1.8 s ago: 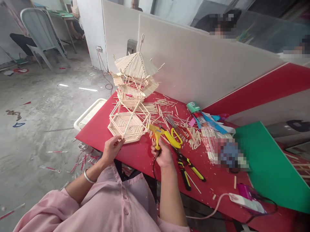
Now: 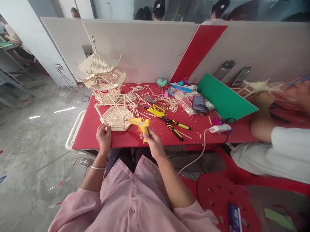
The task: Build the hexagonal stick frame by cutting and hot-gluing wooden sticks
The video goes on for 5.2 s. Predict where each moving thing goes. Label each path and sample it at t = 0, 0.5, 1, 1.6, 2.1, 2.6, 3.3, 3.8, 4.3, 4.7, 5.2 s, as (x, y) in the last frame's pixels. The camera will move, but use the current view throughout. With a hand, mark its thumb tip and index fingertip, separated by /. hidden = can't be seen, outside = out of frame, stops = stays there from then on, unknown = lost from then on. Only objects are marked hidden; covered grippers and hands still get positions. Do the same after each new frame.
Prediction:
yellow hot glue gun: (141, 124) (137, 127) (141, 126) (142, 125) (144, 117) (129, 109) (119, 106) (116, 110) (127, 116) (129, 116) (133, 114)
left hand: (109, 126)/(109, 125) (109, 128)/(110, 126) (112, 129)/(113, 128) (114, 130)/(115, 128) (117, 131)/(118, 129) (117, 131)/(118, 129) (120, 132)/(120, 127) (113, 131)/(115, 131) (107, 133)/(103, 127) (110, 133)/(112, 131) (114, 134)/(118, 133)
right hand: (143, 132)/(141, 130) (137, 136)/(138, 130) (139, 135)/(141, 129) (142, 135)/(141, 130) (144, 126)/(144, 118) (133, 116)/(133, 108) (124, 111)/(124, 104) (122, 118)/(121, 110) (130, 126)/(130, 118) (133, 125)/(133, 117) (135, 122)/(136, 116)

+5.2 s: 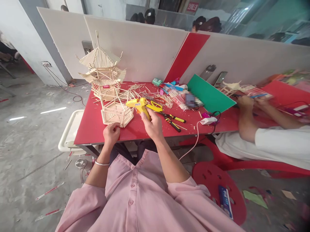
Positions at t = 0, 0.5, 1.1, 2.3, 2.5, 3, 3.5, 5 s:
yellow hot glue gun: (139, 104) (137, 97) (133, 92) (135, 105) (137, 107) (142, 107) (144, 108) (136, 86)
left hand: (117, 128)/(120, 127) (117, 128)/(120, 126) (117, 128)/(120, 126) (113, 125)/(99, 114) (113, 125)/(106, 116) (114, 125)/(115, 122) (114, 125)/(116, 123) (116, 125)/(118, 124)
right hand: (142, 112)/(141, 107) (141, 102)/(140, 98) (136, 96)/(136, 94) (137, 115)/(137, 110) (137, 119)/(137, 113) (142, 113)/(142, 117) (144, 114)/(142, 115) (136, 91)/(136, 93)

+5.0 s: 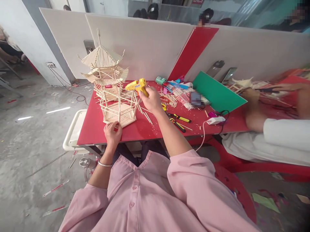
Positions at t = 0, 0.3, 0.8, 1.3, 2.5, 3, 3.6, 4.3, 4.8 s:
yellow hot glue gun: (138, 86) (142, 84) (151, 87) (129, 91) (152, 109) (157, 110) (154, 114) (155, 112) (155, 103)
left hand: (118, 125)/(120, 124) (113, 124)/(115, 123) (118, 125)/(118, 122) (123, 128)/(123, 123) (116, 123)/(109, 114) (116, 124)/(110, 115) (116, 123)/(115, 119) (117, 124)/(118, 120) (120, 124)/(120, 121)
right hand: (139, 91)/(139, 93) (142, 86)/(143, 91) (150, 89)/(150, 92) (132, 93)/(132, 92) (152, 109)/(154, 112) (157, 113)/(159, 115) (155, 117)/(155, 119) (155, 117)/(155, 119) (153, 105)/(152, 107)

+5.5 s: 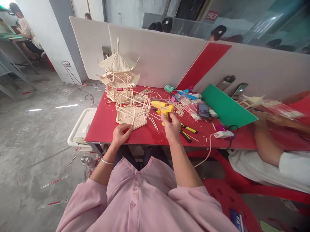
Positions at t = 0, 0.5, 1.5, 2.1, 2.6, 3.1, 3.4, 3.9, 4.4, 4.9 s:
yellow hot glue gun: (164, 108) (154, 115) (154, 121) (157, 117) (155, 121) (153, 124) (152, 125) (153, 96) (150, 98) (156, 100)
left hand: (131, 128)/(133, 126) (124, 126)/(115, 113) (125, 126)/(118, 114) (125, 125)/(119, 115) (124, 125)/(119, 115) (124, 125)/(120, 116) (126, 125)/(126, 121) (126, 125)/(127, 122) stops
right hand: (162, 113)/(161, 111) (154, 120)/(153, 118) (154, 126)/(153, 124) (156, 122)/(156, 121) (154, 126)/(153, 122) (152, 130)/(151, 128) (152, 130)/(152, 128) (156, 100)/(157, 104) (150, 98)/(155, 102) (159, 102)/(160, 99)

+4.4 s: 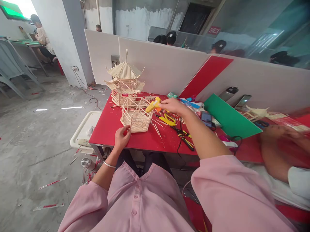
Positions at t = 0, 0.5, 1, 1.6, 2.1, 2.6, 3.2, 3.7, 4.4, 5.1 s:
yellow hot glue gun: (154, 105) (160, 107) (150, 111) (152, 112) (155, 115) (160, 117) (159, 125) (157, 131) (163, 125) (164, 123)
left hand: (129, 130)/(131, 127) (131, 131)/(132, 127) (132, 133)/(134, 128) (136, 135)/(137, 128) (127, 129)/(122, 119) (129, 130)/(125, 119) stops
right hand: (155, 104)/(159, 109) (163, 109)/(164, 106) (154, 115)/(153, 111) (156, 115)/(155, 110) (159, 119)/(157, 114) (163, 122)/(161, 118) (159, 126)/(159, 127) (158, 131)/(157, 133) (163, 130)/(162, 128) (164, 128)/(162, 126)

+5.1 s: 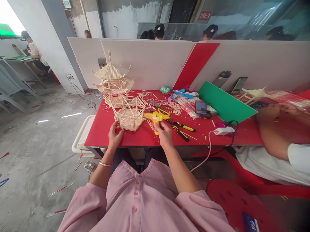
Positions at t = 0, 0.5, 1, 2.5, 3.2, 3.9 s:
yellow hot glue gun: (155, 118) (151, 121) (156, 119) (152, 117) (158, 113) hidden
right hand: (154, 123)/(153, 121) (151, 126)/(151, 123) (156, 123)/(156, 121) (155, 123)/(155, 116) (158, 117)/(159, 113) unknown

